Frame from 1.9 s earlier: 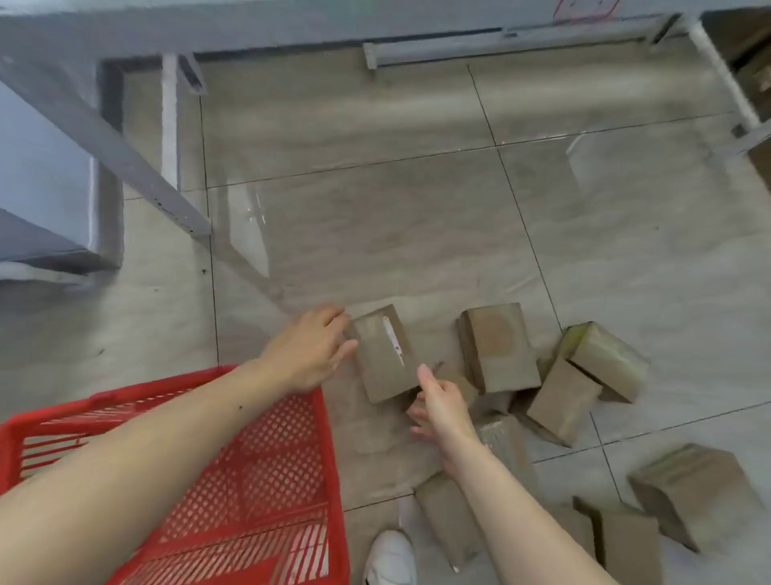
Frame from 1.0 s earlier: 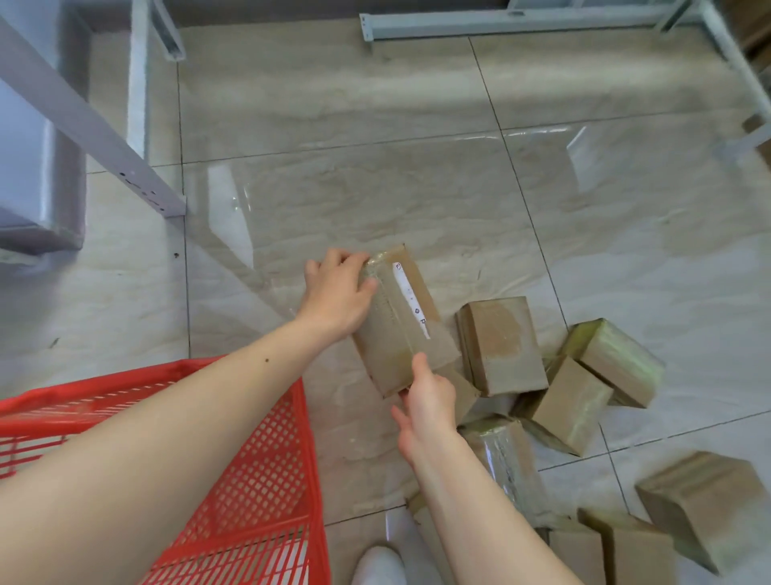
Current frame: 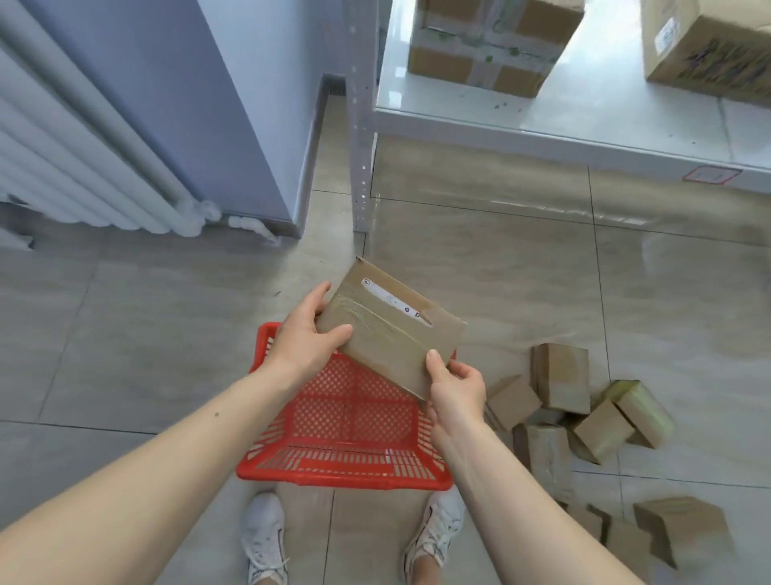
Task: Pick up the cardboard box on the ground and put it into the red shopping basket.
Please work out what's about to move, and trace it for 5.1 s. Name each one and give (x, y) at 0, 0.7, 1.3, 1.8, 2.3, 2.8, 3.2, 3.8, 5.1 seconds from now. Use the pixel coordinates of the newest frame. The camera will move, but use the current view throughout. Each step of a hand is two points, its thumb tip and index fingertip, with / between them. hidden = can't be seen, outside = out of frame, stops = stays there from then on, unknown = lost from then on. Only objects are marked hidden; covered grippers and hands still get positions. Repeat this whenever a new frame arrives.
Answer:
cardboard box with white label strip: (392, 326) (322, 360) (331, 380) (332, 372) (322, 371) stops
left hand: (351, 327)/(330, 281) (277, 373)/(276, 336) (298, 387)/(295, 375) (304, 377)/(296, 366) (302, 380)/(299, 376) (346, 402)/(348, 410) (468, 476)/(461, 487) (615, 508)/(599, 507) (564, 449)/(555, 419)
right hand: (429, 349)/(441, 356) (346, 375)/(367, 374) (345, 392)/(361, 378) (345, 385)/(359, 369) (345, 390)/(359, 387) (415, 438)/(420, 441) (529, 526)/(531, 526) (670, 574)/(664, 571) (565, 474)/(550, 483)

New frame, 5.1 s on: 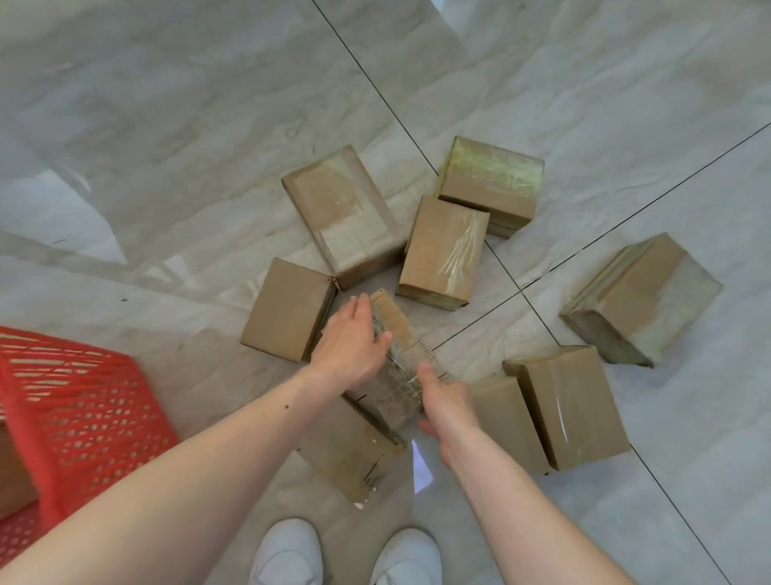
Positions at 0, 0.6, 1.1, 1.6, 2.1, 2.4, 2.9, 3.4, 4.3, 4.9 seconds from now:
cardboard box with torn hole: (395, 359) (410, 345) (51, 427) hidden outside outside outside (4, 435) outside outside
left hand: (390, 325)/(360, 287) (360, 311)/(313, 286) unknown
right hand: (420, 360)/(420, 383) (461, 363)/(493, 375) (182, 363)/(354, 387) unknown

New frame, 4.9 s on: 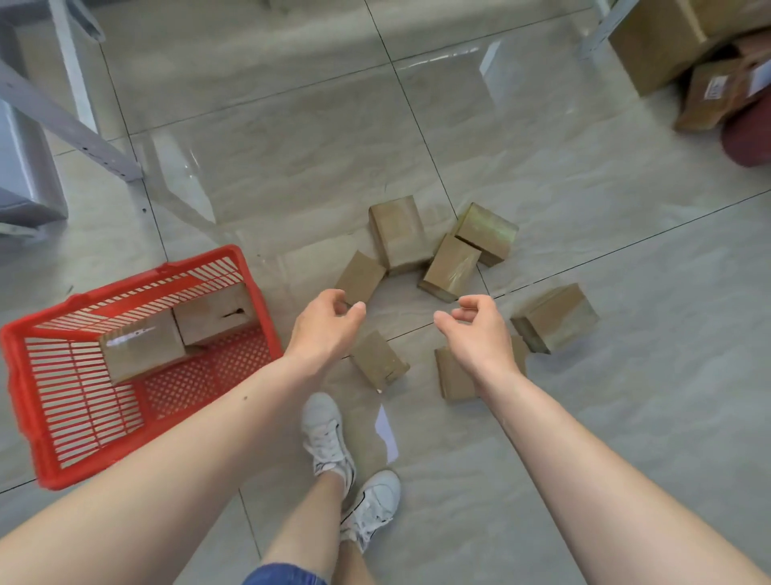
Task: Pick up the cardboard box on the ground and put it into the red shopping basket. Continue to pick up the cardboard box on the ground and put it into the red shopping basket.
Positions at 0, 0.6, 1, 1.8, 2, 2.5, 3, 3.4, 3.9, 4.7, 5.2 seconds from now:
cardboard box with round brown patch: (400, 234) (400, 234) (401, 234) (410, 216) (413, 202) (383, 193) (250, 269) (89, 363) (89, 383) (165, 394) (148, 384)
left hand: (360, 301)/(343, 293) (380, 222)/(365, 221) (394, 216)/(378, 205) (393, 193)/(379, 179) (395, 174)/(373, 164) (340, 173)/(309, 171) (169, 284)/(133, 279) outside outside (128, 414)/(112, 392) (106, 408)/(92, 395)
right hand: (438, 310)/(456, 299) (431, 240)/(456, 238) (409, 248)/(420, 260) (420, 225)/(431, 237) (430, 204)/(444, 213) (408, 187)/(429, 199) (256, 280)/(291, 272) (85, 379)/(127, 362) (81, 398)/(127, 372) (174, 401)/(199, 379) (156, 393)/(187, 372)

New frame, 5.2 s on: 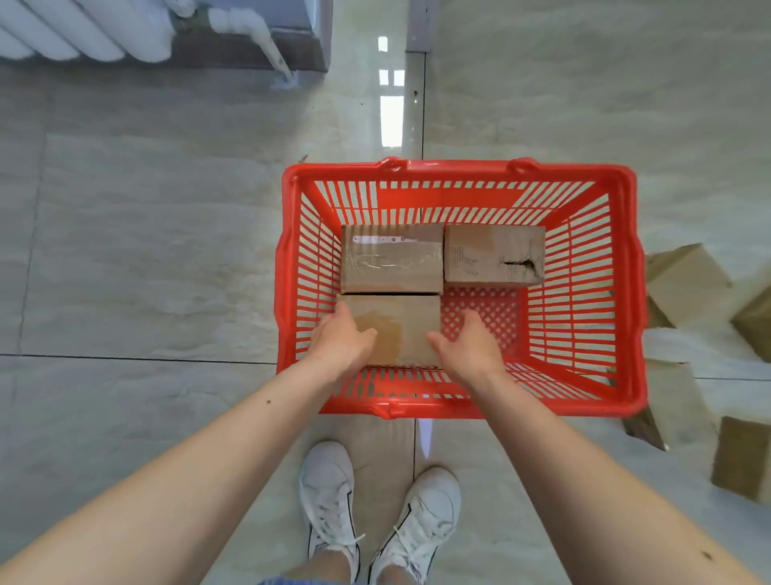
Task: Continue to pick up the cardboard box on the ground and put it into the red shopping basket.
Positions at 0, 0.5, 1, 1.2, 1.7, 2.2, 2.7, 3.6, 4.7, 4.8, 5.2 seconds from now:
left hand: (371, 327)/(343, 299) (569, 294)/(527, 234) outside outside outside outside outside outside unknown
right hand: (431, 332)/(461, 319) (672, 373)/(682, 356) outside outside outside outside outside outside unknown

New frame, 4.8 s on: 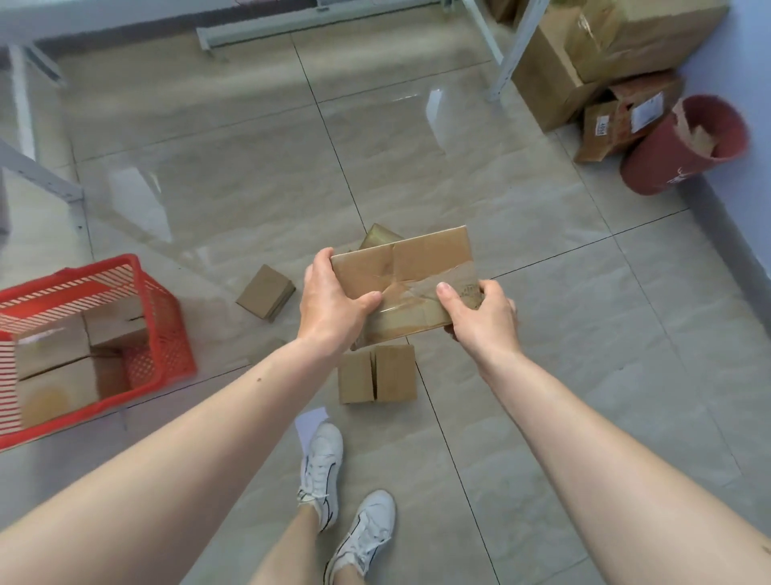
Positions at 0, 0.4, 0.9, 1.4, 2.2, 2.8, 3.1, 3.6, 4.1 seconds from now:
cardboard box half covered in tape: (405, 283) (214, 330) outside outside (63, 344) (125, 360) (134, 363) (120, 361) (120, 361)
left hand: (380, 289)/(330, 245) (187, 365)/(124, 305) outside outside (30, 362)/(15, 339) (100, 375)/(84, 349) (105, 369)/(97, 349) (54, 352)/(57, 348) (36, 301)/(48, 298)
right hand: (441, 282)/(465, 284) (244, 317)/(295, 306) outside/(69, 352) outside/(25, 325) (76, 349)/(107, 325) (138, 365)/(164, 346) (150, 367)/(176, 344) (85, 360)/(117, 346) (89, 336)/(135, 327)

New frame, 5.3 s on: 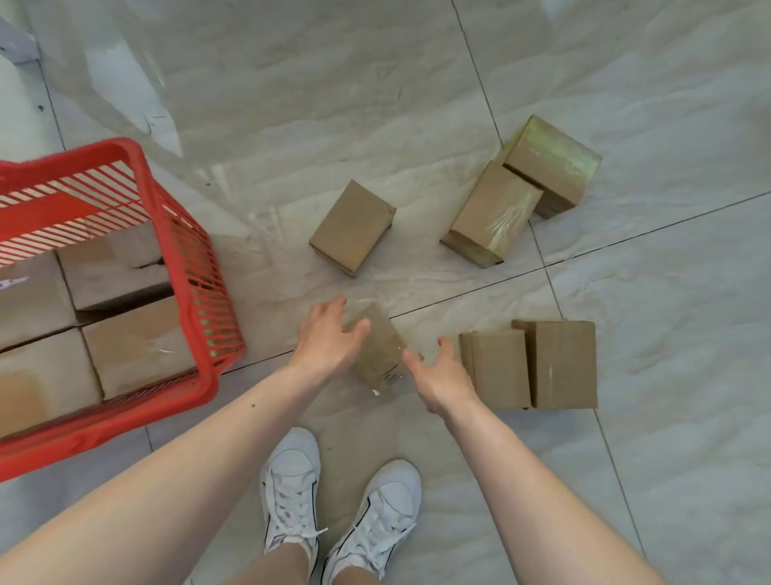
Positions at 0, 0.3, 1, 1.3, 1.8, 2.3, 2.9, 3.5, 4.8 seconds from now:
small flat cardboard box: (377, 347) (380, 347) (368, 316) (248, 341) outside outside outside outside outside
left hand: (364, 318)/(341, 296) (368, 329)/(353, 310) (328, 298)/(319, 255) (208, 327)/(174, 278) outside outside outside outside (98, 493)/(73, 385)
right hand: (406, 347)/(441, 336) (396, 346)/(419, 343) (400, 325)/(438, 311) (295, 351)/(387, 287) outside/(6, 308) outside outside outside/(3, 411) outside/(377, 542)

